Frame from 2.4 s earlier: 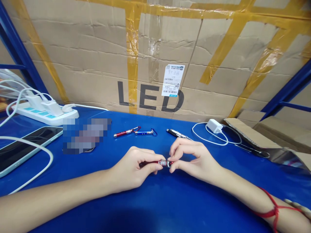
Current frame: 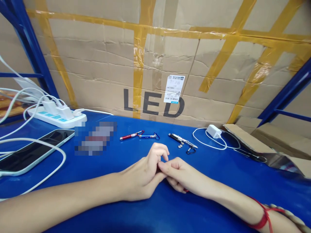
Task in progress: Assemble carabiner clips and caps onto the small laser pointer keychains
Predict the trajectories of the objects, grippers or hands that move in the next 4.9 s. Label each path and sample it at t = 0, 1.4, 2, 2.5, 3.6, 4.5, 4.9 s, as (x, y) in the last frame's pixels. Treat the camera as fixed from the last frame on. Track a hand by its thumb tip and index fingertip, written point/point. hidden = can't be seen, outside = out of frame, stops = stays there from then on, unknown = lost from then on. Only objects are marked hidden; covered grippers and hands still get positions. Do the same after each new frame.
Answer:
left hand: (163, 171)/(167, 165) (152, 140)/(157, 143) (153, 141)/(158, 143) (153, 143)/(158, 144) stops
right hand: (158, 163)/(170, 185) (160, 157)/(173, 173) (165, 160)/(182, 173) stops

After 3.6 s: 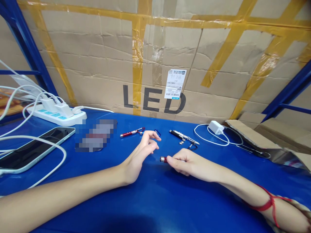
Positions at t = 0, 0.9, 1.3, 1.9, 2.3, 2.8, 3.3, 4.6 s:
red laser pointer keychain: (166, 160) (166, 159) (166, 159) (174, 161) (170, 159) (166, 160) stops
right hand: (165, 158)/(185, 170) (165, 157)/(184, 171) (165, 158)/(184, 172) (165, 166)/(187, 169) (167, 159)/(188, 171) stops

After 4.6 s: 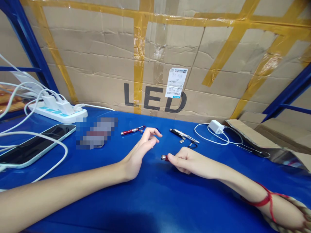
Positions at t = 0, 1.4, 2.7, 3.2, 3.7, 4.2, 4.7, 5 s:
red laser pointer keychain: (167, 158) (171, 148) (179, 137) (182, 130) (175, 136) stops
blue laser pointer keychain: (143, 131) (143, 131) (143, 131) (143, 131) (143, 131) (143, 131) (148, 140) (153, 141)
left hand: (154, 136)/(161, 136) (150, 131)/(163, 132) (152, 132)/(162, 135) (152, 133)/(163, 136) (153, 134)/(163, 138) (138, 134)/(136, 129) (148, 137)/(148, 135) (150, 133)/(155, 129)
right hand: (165, 157)/(187, 171) (170, 147)/(187, 161) (178, 140)/(174, 136) (180, 132)/(179, 131) (187, 145)/(187, 143) (173, 145)/(175, 145) (171, 146)/(166, 139) (165, 152)/(163, 133)

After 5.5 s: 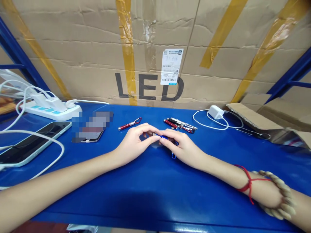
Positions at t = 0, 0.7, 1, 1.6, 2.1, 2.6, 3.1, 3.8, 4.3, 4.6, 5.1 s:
left hand: (159, 136)/(161, 135) (147, 121)/(152, 126) (145, 120)/(151, 124) (145, 120)/(151, 125) (145, 120)/(152, 126) stops
right hand: (160, 139)/(152, 136) (159, 141)/(153, 139) (158, 142)/(153, 142) (157, 144)/(154, 144) stops

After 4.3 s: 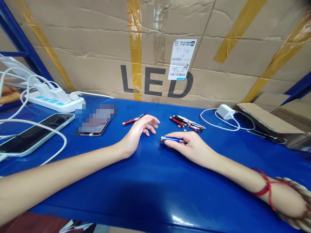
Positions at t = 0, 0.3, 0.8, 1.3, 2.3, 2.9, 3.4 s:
right hand: (164, 141)/(160, 141) (164, 142)/(160, 141) (164, 141)/(160, 142) (164, 142)/(159, 140) (164, 143)/(160, 143) (165, 144)/(160, 142) (171, 135)/(164, 132)

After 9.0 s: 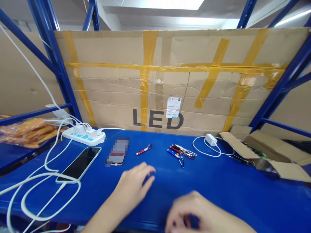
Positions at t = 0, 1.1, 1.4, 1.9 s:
red laser pointer keychain: (142, 151) (163, 164) (163, 168) (165, 170)
left hand: (151, 177)/(155, 175) (156, 160)/(157, 157) (155, 153)/(157, 157) (154, 151)/(157, 158)
right hand: (168, 212)/(163, 215) (158, 159)/(153, 159) (158, 160)/(153, 162) (157, 164)/(155, 165)

